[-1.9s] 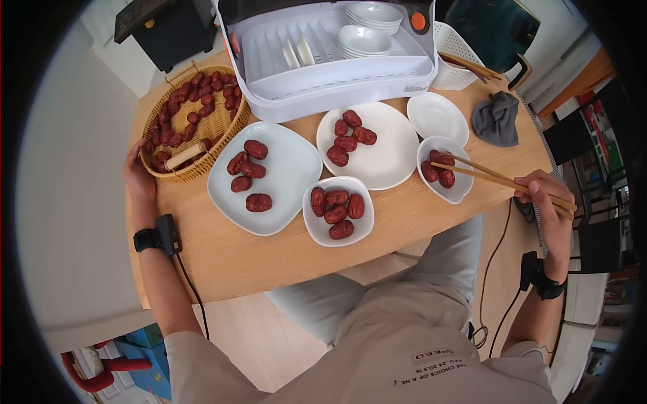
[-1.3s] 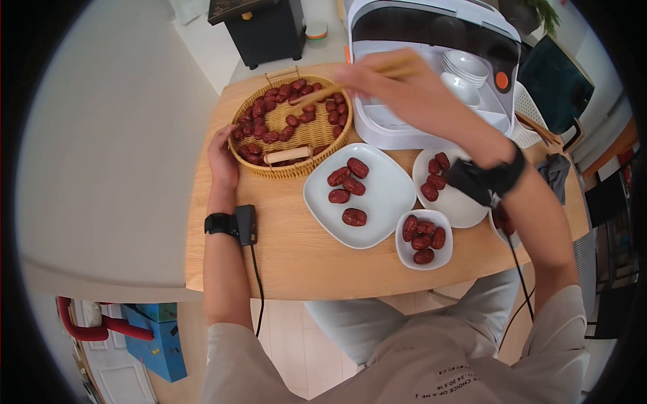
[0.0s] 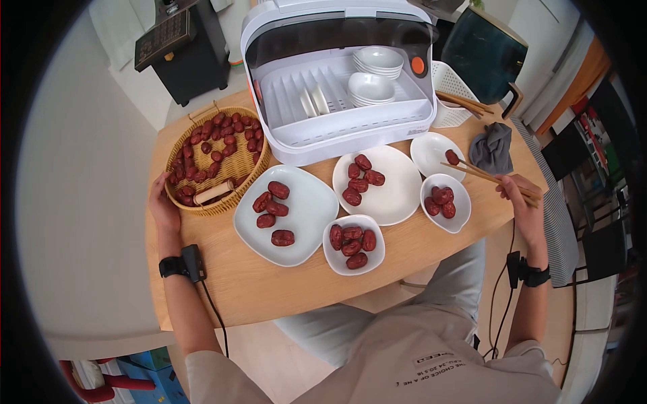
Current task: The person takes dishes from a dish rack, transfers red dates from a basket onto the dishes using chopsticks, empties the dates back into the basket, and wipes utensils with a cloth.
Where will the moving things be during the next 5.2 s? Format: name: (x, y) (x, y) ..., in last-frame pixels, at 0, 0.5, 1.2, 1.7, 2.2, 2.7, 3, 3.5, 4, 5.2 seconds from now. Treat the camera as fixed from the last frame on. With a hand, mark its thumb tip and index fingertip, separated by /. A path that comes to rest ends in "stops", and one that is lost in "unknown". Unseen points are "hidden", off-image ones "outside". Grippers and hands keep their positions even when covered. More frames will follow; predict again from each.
light wooden chopsticks pair: (492, 179) (349, 134) (207, 117) (206, 115) (209, 135) (387, 117) (484, 168) (385, 137) (232, 121) (494, 181)
red date: hidden hidden hidden hidden hidden (310, 103) (439, 152) (428, 154) stops
right hand: (506, 176)/(499, 179) (363, 131)/(364, 133) (196, 110)/(221, 109) (192, 122)/(208, 123) (198, 139)/(214, 139) (403, 121)/(388, 113) (498, 165)/(492, 166) (397, 127)/(394, 136) (220, 121)/(238, 120) (510, 180)/(501, 180)

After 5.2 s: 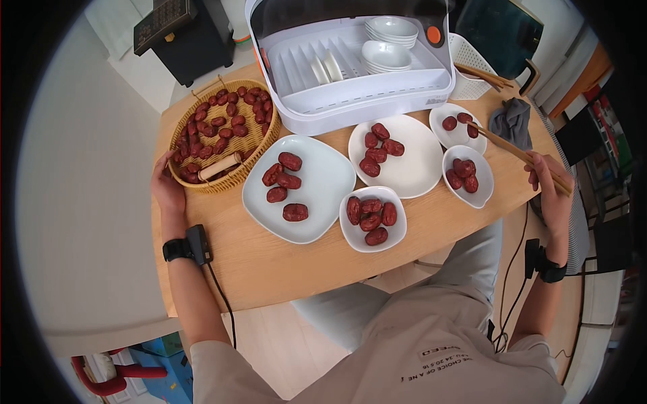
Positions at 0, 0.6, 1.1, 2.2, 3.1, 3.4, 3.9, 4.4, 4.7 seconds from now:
light wooden chopsticks pair: (520, 155) (348, 132) (206, 116) (523, 145) (182, 120) (244, 86) (194, 130) (186, 121) (185, 125)
right hand: (537, 154)/(526, 154) (351, 139)/(347, 130) (192, 126)/(208, 122) (527, 143)/(522, 145) (172, 134)/(189, 128) (216, 103)/(234, 101) (178, 139)/(194, 137) (174, 120)/(189, 118) (176, 128)/(192, 126)

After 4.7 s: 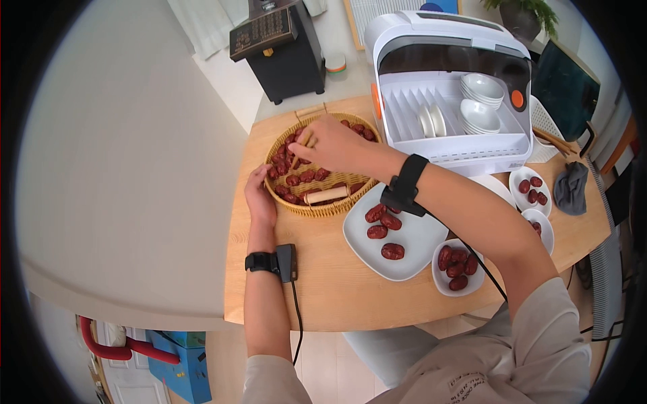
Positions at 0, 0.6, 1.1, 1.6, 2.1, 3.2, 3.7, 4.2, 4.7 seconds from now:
light wooden chopsticks pair: (302, 146) (613, 177) (626, 220) (616, 219) (627, 176) (595, 223) (599, 232) (599, 264) (589, 227)
gray cloth: (570, 188) (570, 188) (570, 188) (570, 188) (570, 188) (570, 188) (593, 209) (599, 229) (581, 284)
red date: hidden (556, 132) (543, 191) stops
left hand: (261, 170)/(268, 163) (259, 173)/(270, 165) (250, 185)/(261, 178) (297, 247)/(293, 241) (380, 272)/(362, 266) (569, 248)/(569, 261) (572, 265)/(570, 254) (583, 279)/(587, 261) (603, 255)/(603, 241)
right hand: (294, 147)/(308, 149) (619, 188)/(608, 185) (610, 224)/(601, 225) (620, 232)/(611, 231) (619, 180)/(609, 177) (581, 225)/(579, 202) (610, 224)/(605, 207) (628, 231)/(623, 212) (586, 287)/(590, 278)

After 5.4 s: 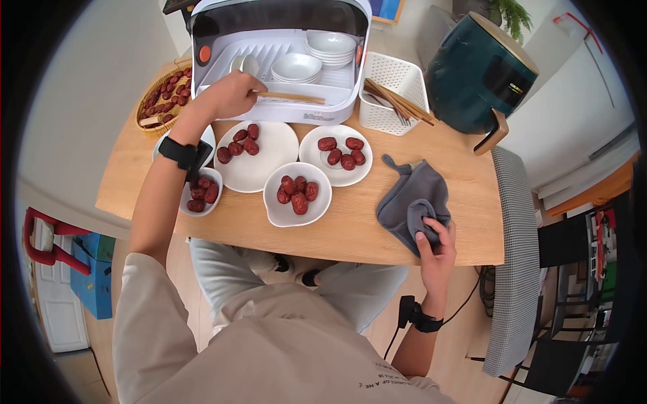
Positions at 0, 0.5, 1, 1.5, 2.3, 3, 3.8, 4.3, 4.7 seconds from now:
gray cloth: (413, 205) (412, 201) (410, 208) (438, 226) (387, 270) (476, 259) (441, 240) (439, 239) (460, 242)
brown and tan chopsticks pair: hidden hidden hidden (434, 46) (403, 96) hidden hidden hidden hidden
wooden chopsticks pair: hidden hidden hidden hidden hidden hidden hidden (407, 104) (495, 203)
left hand: (249, 93)/(260, 89) (263, 93)/(272, 91) (379, 94)/(383, 97) (430, 65)/(429, 60) (431, 106)/(440, 108) (324, 124)/(321, 122) (361, 94)/(368, 92) (390, 97)/(392, 96) (454, 193)/(461, 187)
right hand: (422, 233)/(427, 221) (416, 232)/(428, 216) (422, 231)/(450, 206) (473, 238)/(471, 223) (414, 272)/(433, 249) (513, 255)/(502, 228) (452, 239)/(466, 223) (446, 244)/(460, 221) (468, 271)/(490, 236)

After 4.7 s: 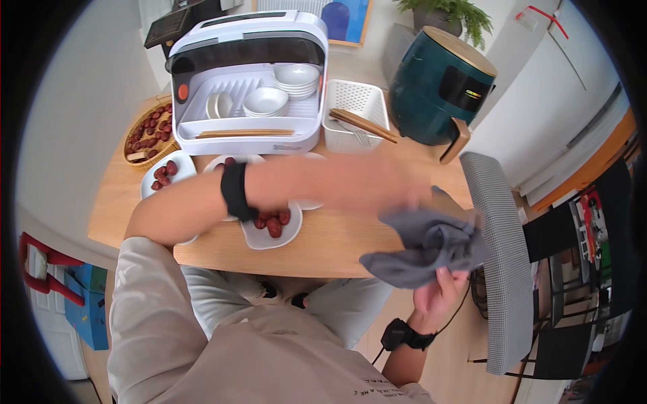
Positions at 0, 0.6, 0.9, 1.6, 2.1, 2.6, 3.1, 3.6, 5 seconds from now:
gray cloth: (427, 247) (471, 302) (292, 296) (416, 235) (414, 239) (413, 238) (414, 239) (376, 294) (312, 282)
wooden chopsticks pair: (445, 205) (265, 244) (235, 198) (243, 130) (254, 132) hidden hidden hidden hidden
brown and tan chopsticks pair: hidden hidden hidden hidden hidden (366, 124) (369, 102) hidden (249, 219)
left hand: (403, 202)/(410, 196) (266, 265)/(276, 268) (248, 244)/(273, 236) (248, 134)/(253, 130) (259, 137)/(266, 133) (349, 119)/(359, 115) (360, 106)/(363, 104) (314, 305)/(328, 295) (272, 259)/(279, 253)
right hand: (435, 273)/(455, 238) (400, 320)/(415, 280) (291, 288)/(290, 263) (440, 229)/(436, 223) (436, 237)/(433, 229) (434, 236)/(431, 230) (436, 237)/(434, 229) (412, 285)/(419, 257) (302, 302)/(300, 286)

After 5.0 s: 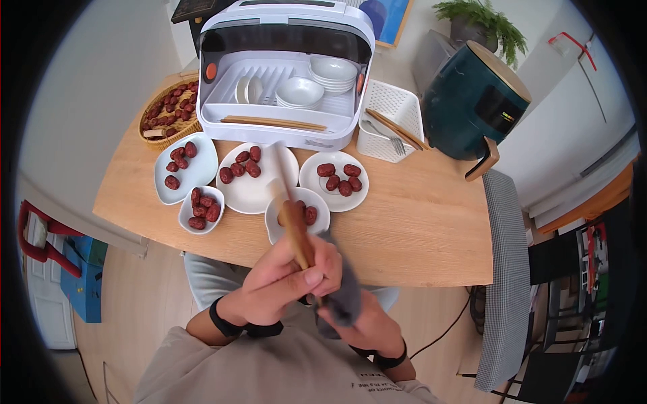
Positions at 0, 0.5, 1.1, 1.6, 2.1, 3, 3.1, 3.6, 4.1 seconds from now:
gray cloth: (342, 291) (433, 252) (434, 254) (433, 255) (434, 255) (424, 298) (350, 293) (403, 273) (417, 261)
brown and tan chopsticks pair: (295, 227) (296, 113) (279, 123) hidden hidden hidden hidden hidden hidden
wooden chopsticks pair: hidden hidden (400, 128) (401, 129) (426, 97) (255, 214) (274, 219) (282, 142) (293, 66)
left hand: (318, 273)/(327, 267) (277, 117)/(289, 113) (310, 121)/(303, 121) (391, 124)/(394, 125) (416, 110)/(420, 103) (264, 246)/(276, 244) (284, 233)/(297, 226) (265, 94)/(272, 92) (303, 59)/(309, 58)
right hand: (329, 311)/(329, 294) (450, 251)/(449, 243) (452, 254)/(450, 245) (450, 256)/(449, 247) (453, 259)/(453, 248) (433, 321)/(424, 277) (343, 311)/(344, 282) (406, 259)/(405, 255) (429, 244)/(427, 241)

